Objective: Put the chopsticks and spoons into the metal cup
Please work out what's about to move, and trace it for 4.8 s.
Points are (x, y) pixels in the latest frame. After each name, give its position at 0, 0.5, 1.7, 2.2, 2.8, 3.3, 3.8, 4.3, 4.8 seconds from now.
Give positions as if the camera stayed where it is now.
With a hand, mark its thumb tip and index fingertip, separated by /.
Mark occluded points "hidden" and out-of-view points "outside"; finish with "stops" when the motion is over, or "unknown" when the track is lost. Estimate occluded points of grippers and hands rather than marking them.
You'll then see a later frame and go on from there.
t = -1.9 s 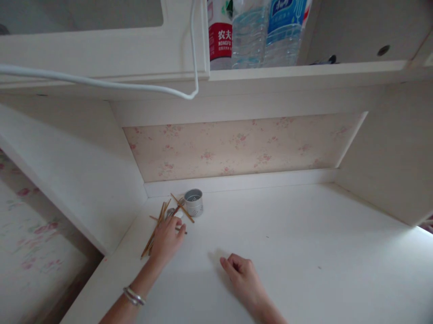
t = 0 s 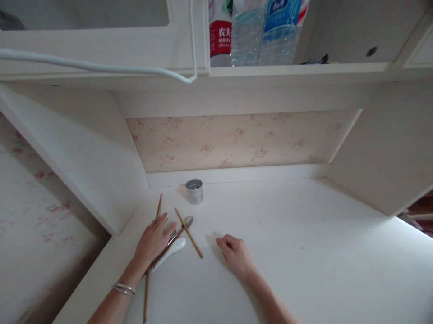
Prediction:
metal cup: (194, 192) (194, 192) (194, 192) (194, 192) (194, 192) (194, 192) (194, 192) (194, 192) (203, 194)
wooden chopstick: (147, 286) (147, 286) (147, 286) (126, 316) (123, 320) (123, 320) (130, 304) (131, 295) (140, 287)
wooden chopstick: hidden hidden (97, 293) (99, 291) (93, 293) (125, 241) (130, 234) (135, 237) (135, 237)
wooden chopstick: (158, 216) (151, 221) (134, 228) (146, 227) (159, 224) stops
left hand: (175, 225)/(168, 215) (153, 223)/(155, 221) (142, 232)/(145, 225) (145, 235)/(151, 223) (144, 229)/(145, 233) (161, 229)/(164, 230) (158, 226)/(163, 226) (122, 294)/(127, 289) (139, 296)/(144, 292)
right hand: (218, 238)/(224, 253) (219, 237)/(225, 253) (216, 241)/(223, 257) (216, 242)/(222, 258) (216, 241)/(223, 257) (216, 242)/(223, 257) (216, 242)/(223, 258) (195, 207)/(198, 192) (203, 195)/(204, 195)

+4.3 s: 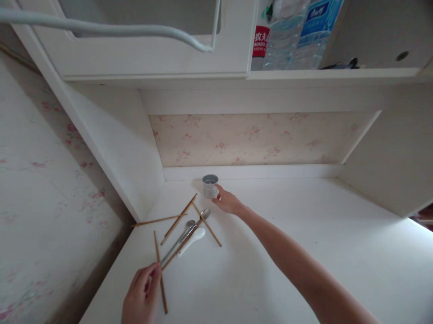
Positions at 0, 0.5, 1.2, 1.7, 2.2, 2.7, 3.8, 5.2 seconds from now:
metal cup: (210, 186) (219, 188) (254, 230) stops
wooden chopstick: (207, 224) (207, 224) (207, 224) (207, 224) (214, 220) (213, 236) (213, 224) (262, 204)
wooden chopstick: (161, 273) (168, 266) (179, 261) (177, 274) (177, 274) (204, 265) (199, 265) hidden
wooden chopstick: (180, 216) (180, 216) (180, 216) (180, 216) (187, 217) (188, 232) stops
light wooden chopstick: (177, 221) (177, 221) hidden hidden hidden (186, 237) stops
dark wooden chopstick: (176, 252) (176, 252) (176, 252) (176, 252) (174, 256) (172, 261) (178, 256) (178, 256)
short metal spoon: (198, 224) (198, 224) (198, 224) (198, 224) (207, 212) (206, 230) (202, 233) (202, 233)
long metal spoon: (173, 248) (173, 248) (173, 248) (172, 249) (171, 250) (168, 259) (173, 255) (173, 255)
left hand: (158, 270)/(160, 267) (172, 273)/(173, 270) (186, 230)/(183, 221) (191, 218)/(185, 212) (215, 215)/(207, 206) (217, 237)/(212, 224) (206, 272)/(209, 262) unknown
right hand: (214, 199)/(215, 186) (222, 189)/(221, 189) (268, 239)/(262, 237) (270, 255)/(264, 241) (198, 304)/(191, 287) (227, 281)/(219, 272) (228, 244)/(223, 240) (262, 206)/(256, 210)

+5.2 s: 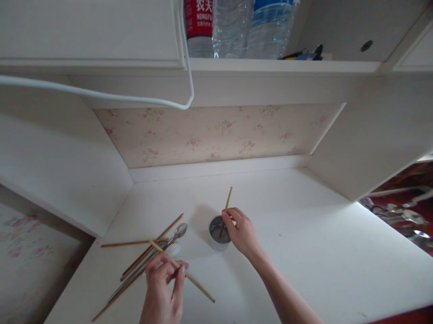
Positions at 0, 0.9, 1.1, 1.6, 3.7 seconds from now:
wooden chopstick: hidden (204, 198) (210, 202) (218, 212) (223, 210)
wooden chopstick: (134, 243) (134, 243) (134, 243) (134, 243) (238, 199)
right hand: (225, 213)/(220, 217) (232, 225)/(230, 214) (237, 233)/(235, 222) (236, 242)/(233, 230) (234, 203)/(246, 188)

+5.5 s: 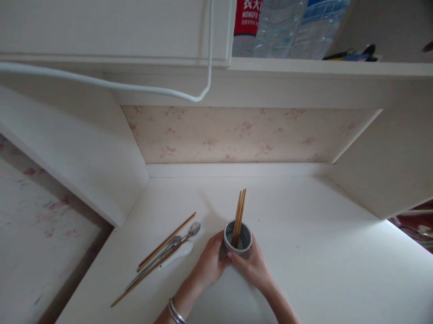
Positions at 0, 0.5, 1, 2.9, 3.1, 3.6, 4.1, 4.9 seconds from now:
wooden chopstick: (168, 239) (171, 235) (172, 233) (235, 216) (235, 215) (237, 216) stops
light wooden chopstick: (166, 243) (166, 243) (166, 243) (166, 243) (166, 243) (166, 243) (165, 239) (168, 222)
left hand: (232, 257)/(230, 233) (174, 231)/(172, 235) (177, 235)/(175, 239) (243, 254)/(234, 220) (245, 256)/(234, 224) unknown

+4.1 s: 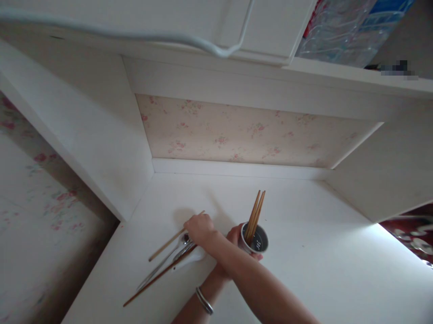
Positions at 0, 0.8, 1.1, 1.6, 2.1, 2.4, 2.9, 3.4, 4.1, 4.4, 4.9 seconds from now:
light wooden chopstick: (177, 236) (185, 218) (247, 206) (278, 215) (264, 221) (260, 221) (258, 222) stops
dark wooden chopstick: (162, 274) (162, 274) (162, 274) (162, 274) (162, 274) (162, 274) (162, 274) (165, 266) (165, 265) (187, 250) (239, 212)
right hand: (192, 228)/(190, 230) (192, 211)/(188, 210) (249, 206)/(256, 193) (281, 213)/(276, 209) (266, 217)/(258, 217) (261, 236)/(262, 215) (251, 257)/(255, 231) stops

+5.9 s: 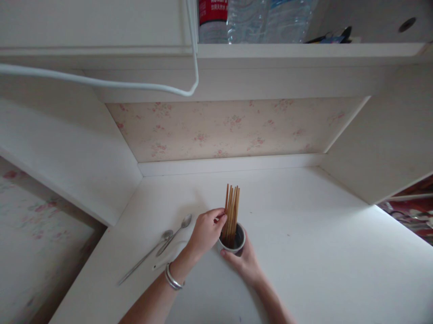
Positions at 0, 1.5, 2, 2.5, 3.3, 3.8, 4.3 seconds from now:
metal cup: (231, 238) (227, 239) (224, 241) (220, 239) (224, 240) stops
wooden chopstick: (235, 216) (233, 216) (229, 217) (227, 210) (229, 217) stops
wooden chopstick: (233, 216) (230, 216) (227, 216) (224, 210) (227, 217) stops
wooden chopstick: (234, 216) (231, 216) (227, 216) (225, 210) (228, 217) stops
wooden chopstick: (229, 213) (226, 215) (224, 215) (221, 211) (223, 216) stops
light wooden chopstick: (232, 217) (229, 217) (226, 217) (223, 212) (226, 217) stops
dark wooden chopstick: (226, 212) (218, 215) (215, 215) (212, 211) (216, 215) stops
short metal spoon: (177, 233) hidden (167, 222) (219, 219) (233, 222) (232, 221) (231, 226)
left hand: (226, 215)/(231, 212) (233, 260)/(224, 226) (229, 259)/(221, 225) (230, 258)/(225, 225) (232, 257)/(223, 222) stops

